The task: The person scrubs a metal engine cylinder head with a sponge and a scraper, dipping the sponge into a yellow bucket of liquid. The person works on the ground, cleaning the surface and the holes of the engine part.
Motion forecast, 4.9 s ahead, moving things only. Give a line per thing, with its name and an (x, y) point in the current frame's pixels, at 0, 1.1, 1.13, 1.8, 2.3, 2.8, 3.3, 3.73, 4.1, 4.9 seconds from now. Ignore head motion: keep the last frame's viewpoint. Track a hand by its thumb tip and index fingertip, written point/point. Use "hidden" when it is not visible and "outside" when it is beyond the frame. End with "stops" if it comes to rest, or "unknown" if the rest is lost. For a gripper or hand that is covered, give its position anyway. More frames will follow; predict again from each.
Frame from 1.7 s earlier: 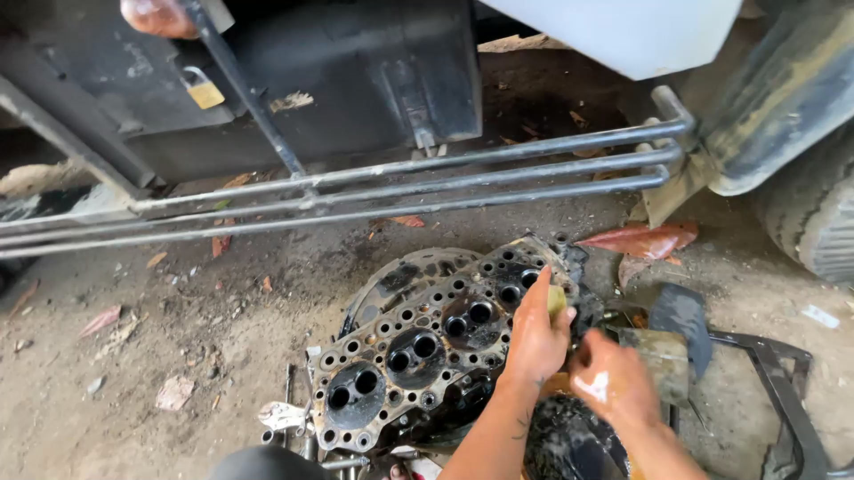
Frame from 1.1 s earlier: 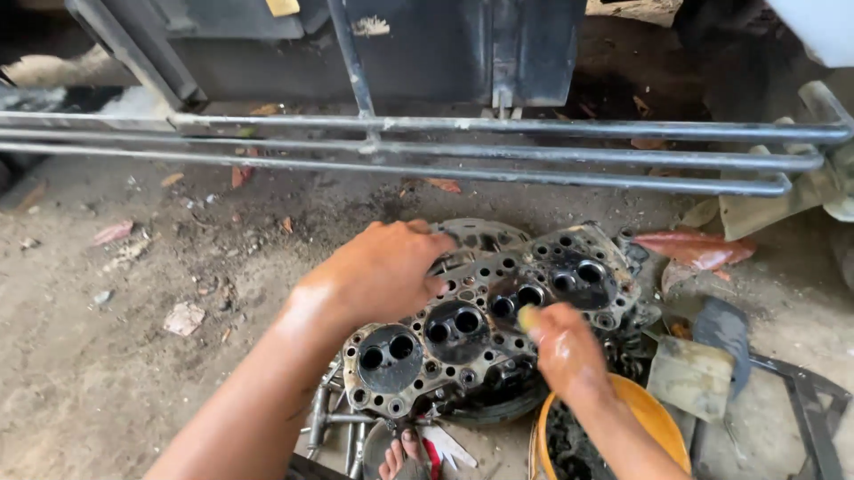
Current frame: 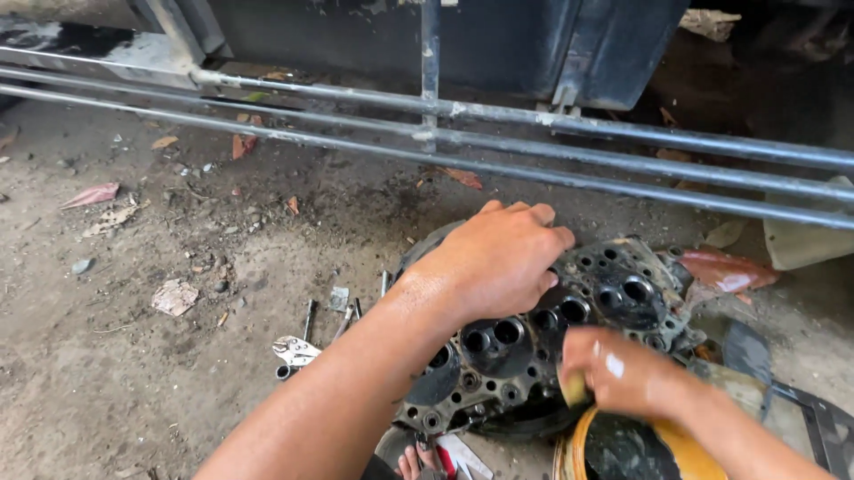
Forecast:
yellow sponge: (574, 387) (595, 339) (581, 345) (474, 362) (395, 375) (512, 405) (644, 440) hidden hidden hidden
left hand: (546, 281)/(557, 254) (550, 289)/(558, 266) (552, 288)/(561, 265) (552, 294)/(559, 269) (501, 272)/(507, 228) (492, 262)/(492, 216) (472, 269)/(480, 227) (546, 286)/(556, 241) (546, 281)/(557, 240) (524, 281)/(535, 243)
right hand: (597, 375)/(571, 386) (602, 352)/(592, 343) (592, 368)/(580, 364) (420, 393)/(429, 404) (409, 378)/(396, 377) (405, 323)/(399, 320) (648, 435)/(629, 428) (613, 470)/(606, 455) (620, 479)/(622, 453) (661, 414)/(672, 388)

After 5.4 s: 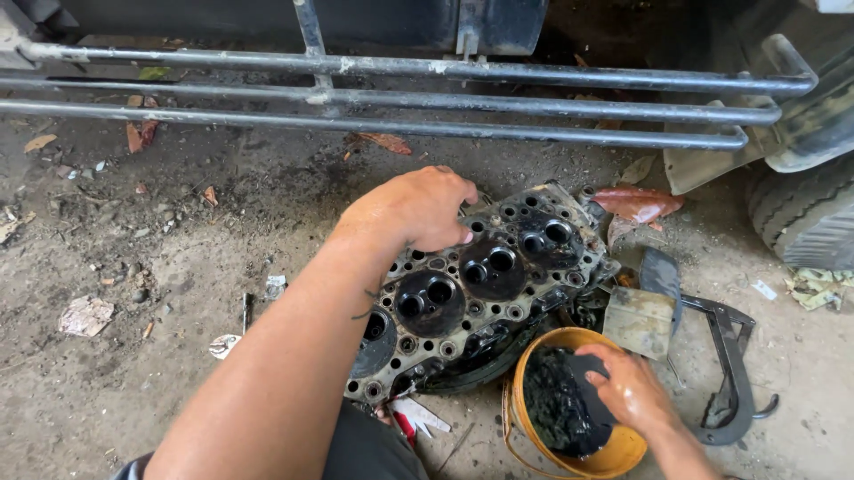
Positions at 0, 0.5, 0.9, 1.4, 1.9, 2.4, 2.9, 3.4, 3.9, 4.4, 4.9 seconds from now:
dark rectangular scraper block: (592, 381) (534, 264) (541, 266) (567, 266) (523, 283) (552, 261) (562, 259) (571, 256) (579, 252) (538, 272) (487, 297)
left hand: (469, 236)/(474, 200) (425, 242)/(426, 216) (418, 244)/(425, 207) (414, 245)/(422, 205) (418, 242)/(428, 197) (425, 238)/(429, 202) (415, 242)/(418, 208) (425, 245)/(427, 209) (421, 248)/(425, 218) (419, 252)/(417, 222) (414, 256)/(422, 217)
right hand: (591, 380)/(580, 354) (520, 294)/(516, 267) (519, 313)/(529, 264) (532, 297)/(556, 253) (513, 334)/(524, 271) (559, 309)/(542, 277) (578, 295)/(558, 264) (571, 317)/(549, 281) (580, 300)/(567, 256) (576, 296)/(549, 266) (518, 341)/(471, 310)

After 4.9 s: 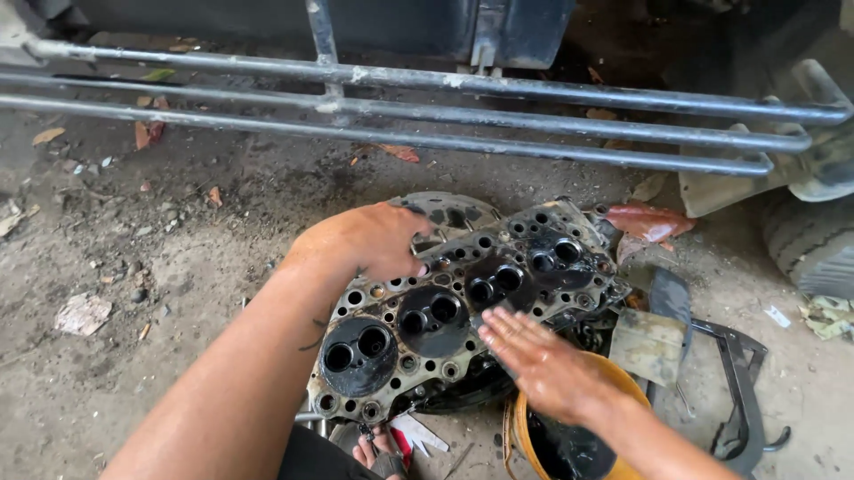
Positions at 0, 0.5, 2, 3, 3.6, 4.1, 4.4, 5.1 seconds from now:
dark rectangular scraper block: (495, 316) hidden (601, 237) hidden (564, 209) hidden hidden hidden
left hand: (421, 270)/(432, 229) (431, 267)/(441, 222) (410, 269)/(411, 239) (373, 279)/(383, 232) (364, 259)/(366, 212) (370, 256)/(369, 209) (364, 260)/(364, 211) (349, 314)/(346, 248)
right hand: (526, 363)/(479, 329) (507, 368)/(492, 316) (524, 246)/(588, 243) (464, 247)/(515, 246) (505, 232)/(552, 213) (463, 272)/(526, 235) (480, 256)/(531, 228) (476, 263)/(542, 229)

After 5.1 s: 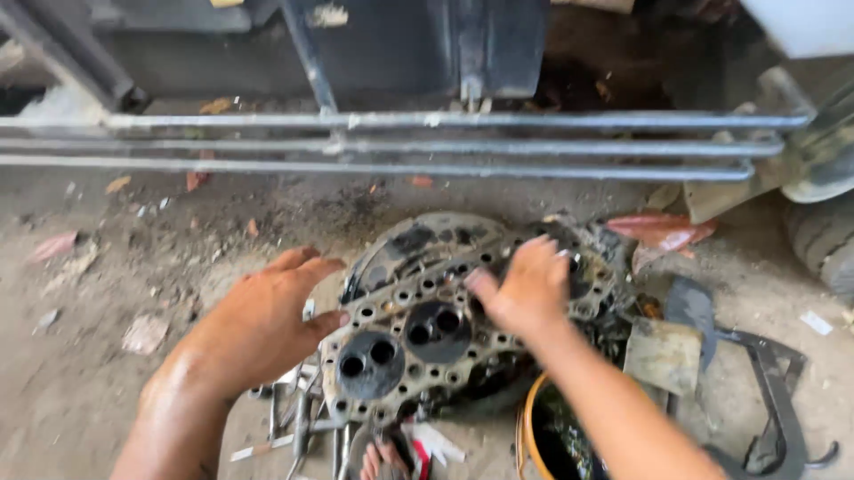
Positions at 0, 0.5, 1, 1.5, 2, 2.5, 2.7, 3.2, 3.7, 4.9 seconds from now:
dark rectangular scraper block: hidden hidden hidden hidden hidden hidden (377, 323) (458, 338) hidden hidden
left hand: (342, 317)/(341, 262) (359, 295)/(361, 257) (307, 280)/(306, 245) (315, 314)/(318, 269) (322, 279)/(309, 225) (314, 270)/(296, 221) (332, 291)/(319, 244) (345, 284)/(332, 231) (373, 282)/(357, 234) (379, 270)/(369, 230)
right hand: (471, 271)/(534, 237) (482, 256)/(541, 228) (424, 300)/(480, 258) (385, 319)/(429, 300) (447, 279)/(508, 248) (411, 281)/(462, 265) (350, 400)/(358, 329) (455, 429)/(441, 336) (458, 380)/(515, 306) (471, 371)/(514, 304)

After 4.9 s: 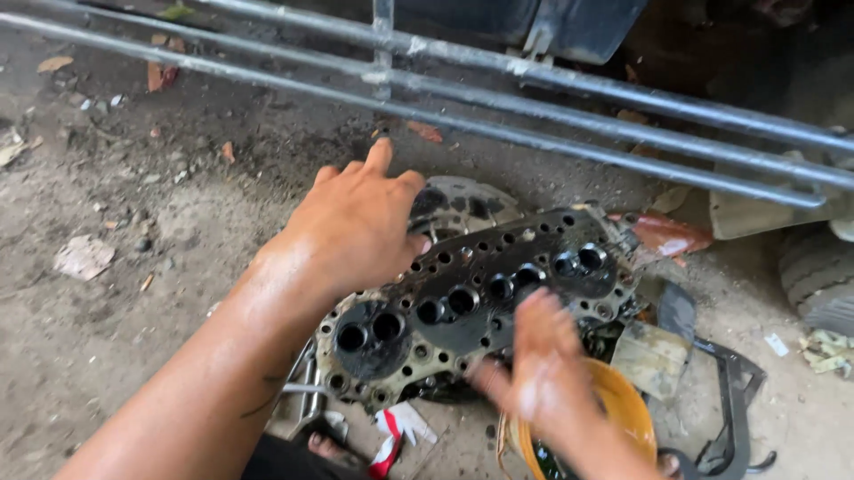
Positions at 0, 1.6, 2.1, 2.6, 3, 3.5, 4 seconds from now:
dark rectangular scraper block: hidden hidden hidden hidden (513, 287) (572, 263) (549, 320)
left hand: (423, 245)/(412, 194) (416, 255)/(410, 192) (417, 255)/(414, 183) (422, 255)/(412, 192) (419, 261)/(418, 181) (418, 261)/(414, 182) (418, 276)/(416, 188)
right hand: (482, 360)/(538, 297) (490, 358)/(545, 296) (493, 312)/(549, 282) (472, 306)/(522, 252) (473, 316)/(519, 256) (518, 318)/(552, 255) (507, 358)/(540, 281)

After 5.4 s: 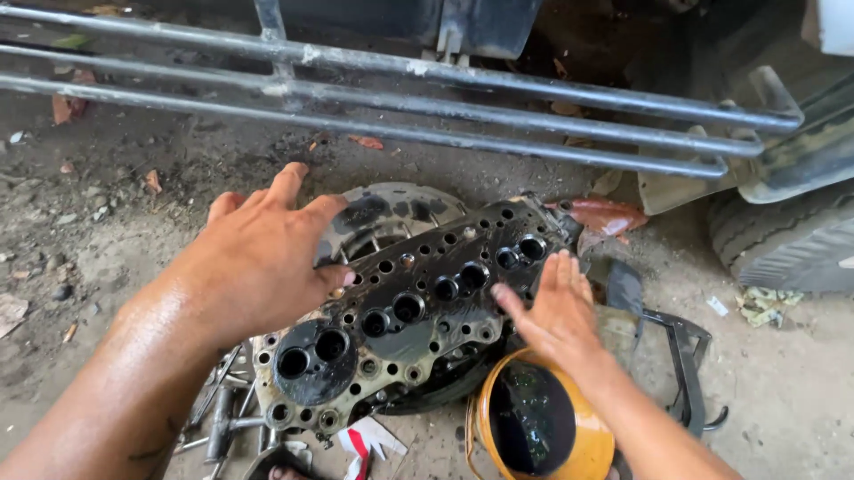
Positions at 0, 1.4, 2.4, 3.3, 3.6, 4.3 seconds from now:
dark rectangular scraper block: hidden hidden (569, 291) (463, 335) (422, 351) hidden
left hand: (346, 283)/(340, 198) (355, 282)/(350, 195) (378, 284)/(378, 195) (379, 279)/(378, 190) (370, 280)/(370, 200) (285, 293)/(271, 211)
right hand: (490, 296)/(547, 256) (425, 368)/(488, 304) (495, 318)/(551, 281) (505, 307)/(553, 271) (384, 428)/(420, 336) (431, 363)/(483, 299)

